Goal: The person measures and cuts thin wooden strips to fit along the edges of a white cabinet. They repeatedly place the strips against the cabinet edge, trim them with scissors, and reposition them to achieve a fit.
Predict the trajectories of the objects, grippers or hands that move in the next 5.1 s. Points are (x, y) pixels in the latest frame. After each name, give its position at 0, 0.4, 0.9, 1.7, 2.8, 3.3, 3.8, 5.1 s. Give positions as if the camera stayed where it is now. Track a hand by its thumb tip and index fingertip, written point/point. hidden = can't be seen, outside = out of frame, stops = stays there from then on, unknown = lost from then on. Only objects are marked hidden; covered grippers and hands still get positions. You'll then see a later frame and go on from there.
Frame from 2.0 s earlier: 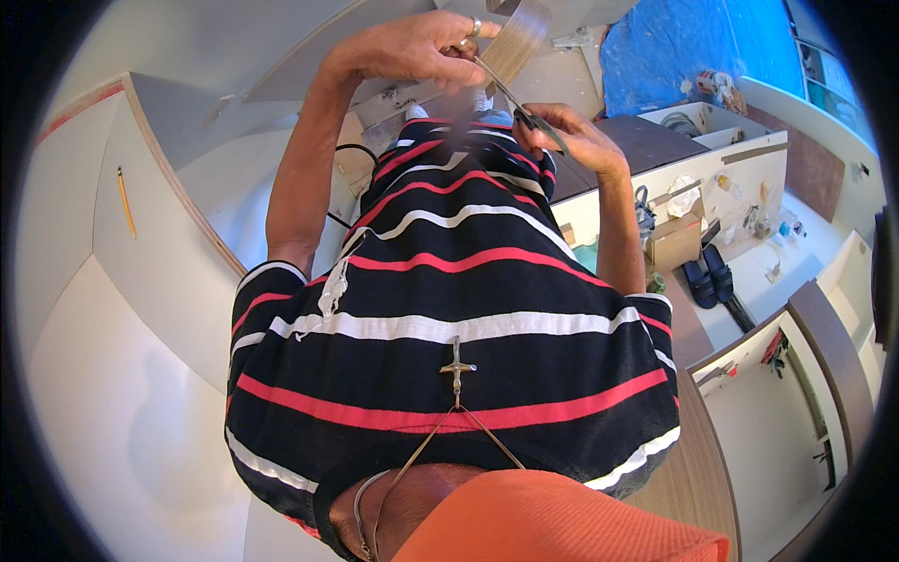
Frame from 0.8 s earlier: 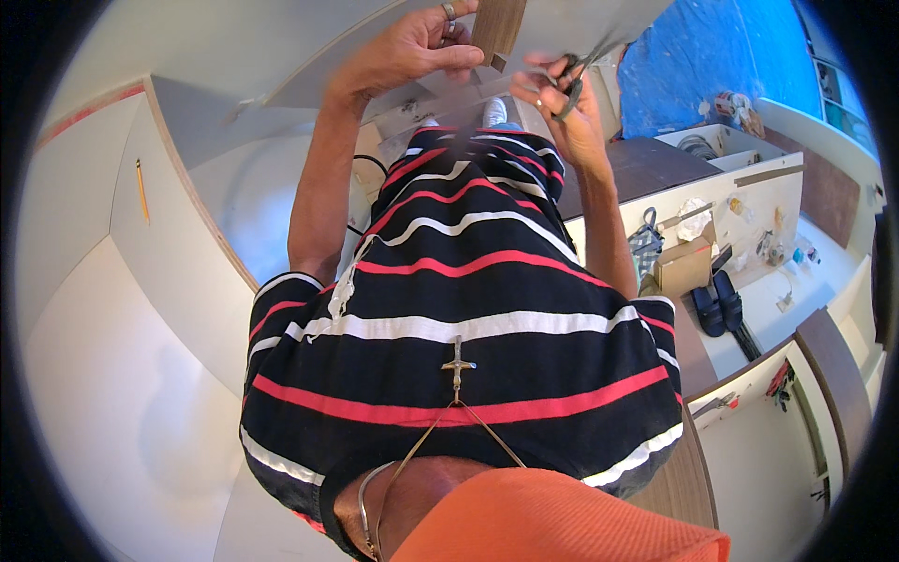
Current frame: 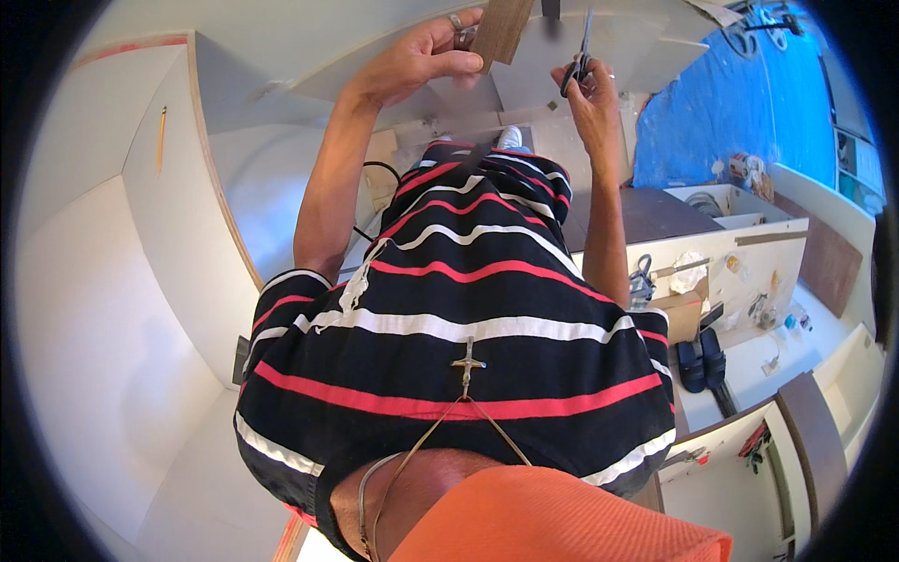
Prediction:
black-handled scissors: (582, 60) (510, 15) (213, 128) (189, 155) stops
long wood-grain edging strip: (506, 24) (458, 13) (431, 64) hidden hidden hidden hidden hidden
left hand: (480, 62)/(503, 20) (424, 58)/(430, 29) (395, 93)/(409, 75) unknown
right hand: (563, 74)/(571, 66) (504, 38)/(505, 32) (233, 123)/(231, 105) unknown

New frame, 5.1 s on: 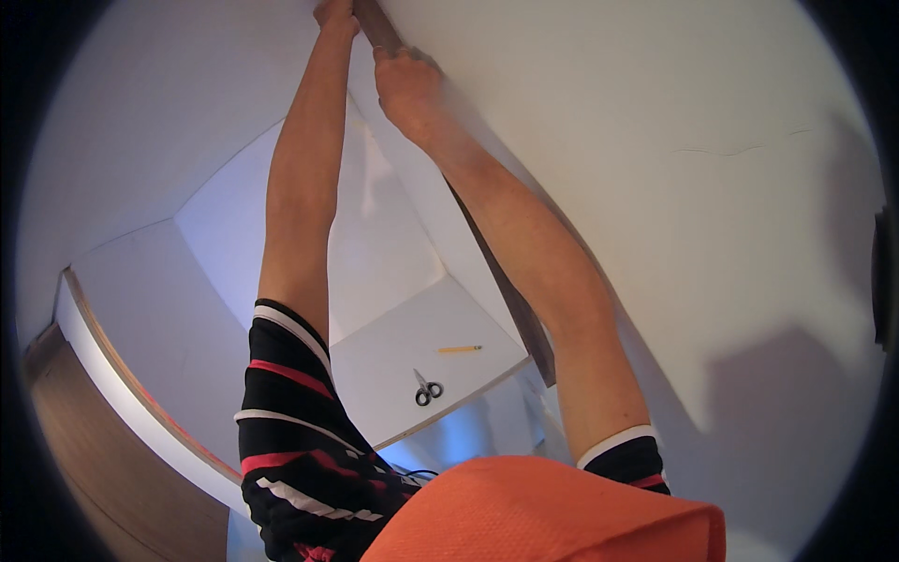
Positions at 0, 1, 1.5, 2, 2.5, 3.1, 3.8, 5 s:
long wood-grain edging strip: (461, 204) (450, 139) (451, 168) (407, 87) (399, 84) (420, 106) (462, 318) (468, 452)
left hand: outside outside/(347, 0) outside outside/(347, 2) (359, 9)/(351, 22) (374, 20)/(373, 27) (400, 231)/(402, 222) (411, 493)/(422, 493)
right hand: (387, 86)/(388, 58) (394, 98)/(389, 69) (400, 120)/(394, 92) (415, 137)/(393, 110) (407, 138)/(390, 117) (427, 150)/(404, 121) (468, 347)/(486, 308) (448, 420)/(455, 402)

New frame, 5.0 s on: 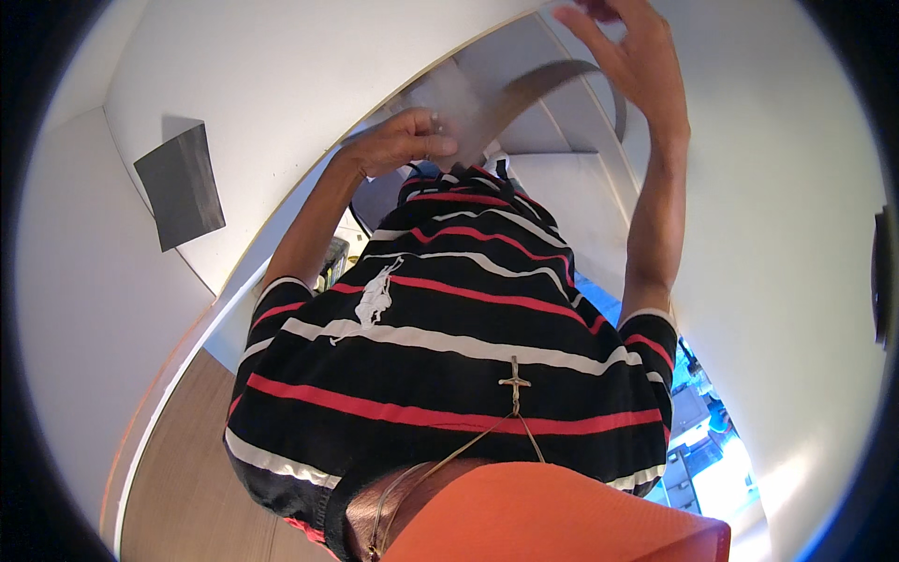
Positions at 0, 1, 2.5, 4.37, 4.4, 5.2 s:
black-handled scissors: hidden (654, 248) (581, 266) (596, 278) stops
long wood-grain edging strip: (551, 74) (613, 182) (602, 203) (620, 216) (619, 216) (612, 216)
left hand: (453, 147)/(457, 137) (598, 203)/(600, 185) (592, 215)/(596, 205) (611, 230)/(614, 220) (612, 229)/(614, 220) (598, 236)/(607, 223)
right hand: (566, 33)/outside (631, 261)/(627, 240) (545, 276)/(563, 260) (572, 281)/(570, 274) stops

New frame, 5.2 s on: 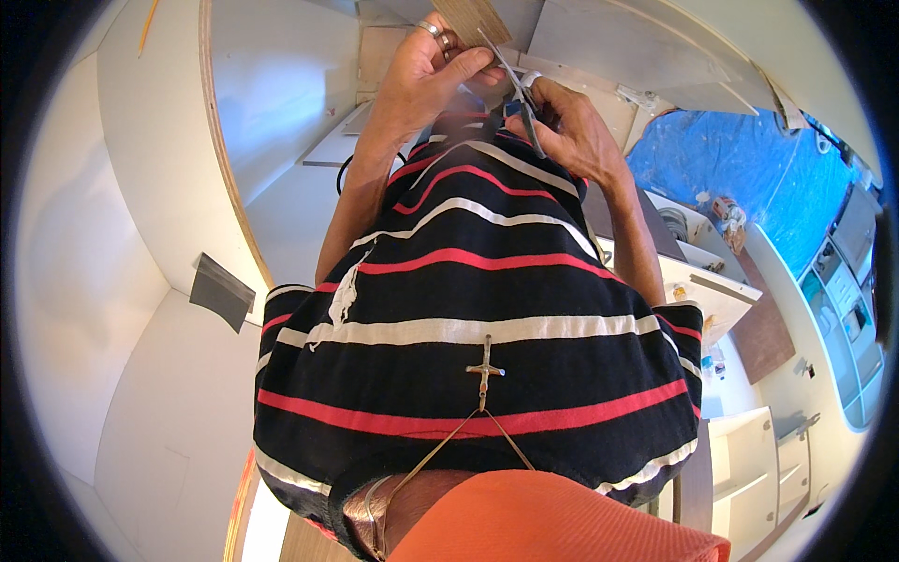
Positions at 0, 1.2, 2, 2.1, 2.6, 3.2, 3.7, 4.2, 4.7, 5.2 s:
black-handled scissors: (521, 94) (521, 93) (518, 90) (520, 89) (512, 89) (525, 101) outside outside (431, 88) (416, 73)
long wood-grain edging strip: (472, 20) (475, 20) (476, 25) (479, 23) (467, 25) (458, 18) (383, 26) (343, 15) (372, 6) outside
left hand: (482, 51)/(485, 30) (490, 50)/(486, 12) (491, 54)/(489, 22) (493, 53)/(492, 22) (482, 54)/(479, 19) (472, 45)/(469, 10) (390, 51)/outside (312, 52)/(288, 24) (314, 43)/(279, 8) (327, 31)/outside
right hand: (510, 122)/(538, 118) (509, 121)/(541, 120) (507, 119)/(536, 116) (508, 118)/(537, 115) (503, 118)/(528, 114) (515, 120)/(524, 113) (417, 11)/outside (373, 12)/outside (437, 111)/(433, 116) (420, 100)/(417, 108)

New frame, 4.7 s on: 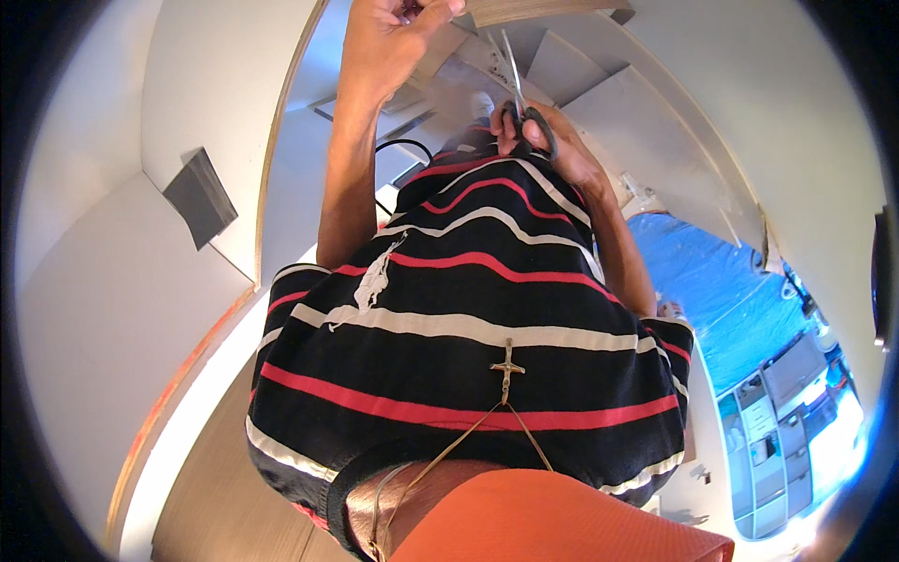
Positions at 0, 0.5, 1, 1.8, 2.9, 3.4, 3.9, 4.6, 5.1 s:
black-handled scissors: (520, 105) (520, 86) (528, 90) (511, 92) (517, 92) (521, 89) (520, 87) (519, 94) (519, 97)
long wood-grain edging strip: (534, 10) (558, 8) (548, 14) (545, 25) (554, 29) (556, 26) (554, 25) (551, 32) (550, 37)
left hand: (463, 4)/outside (484, 2)/outside (473, 8)/outside (473, 17)/outside (483, 21)/outside (483, 16)/outside (485, 18)/outside (491, 24)/outside (486, 29)/outside
right hand: (520, 129)/(502, 129) (517, 113)/(496, 114) (522, 119)/(501, 112) (513, 111)/(499, 122) (516, 113)/(503, 116) (527, 108)/(503, 114) (516, 109)/(503, 113) (509, 118)/(502, 122) (506, 120)/(502, 127)

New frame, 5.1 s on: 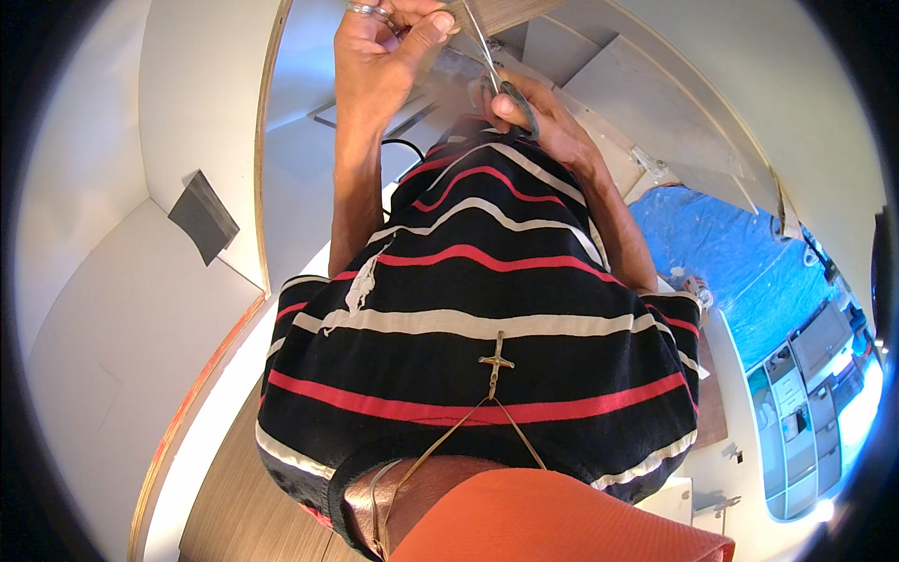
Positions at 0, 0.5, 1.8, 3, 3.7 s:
black-handled scissors: (496, 79) (489, 78) (481, 71) (588, 43) (238, 24)
long wood-grain edging strip: (513, 13) (504, 14) (495, 12) (517, 4) (463, 29)
left hand: (446, 15)/outside (442, 16)/outside (435, 15)/outside (448, 25)/(425, 6) (410, 40)/(402, 32)
right hand: (484, 104)/(486, 112) (478, 105)/(474, 110) (467, 98)/(482, 111) (528, 56)/(541, 37) (268, 12)/outside

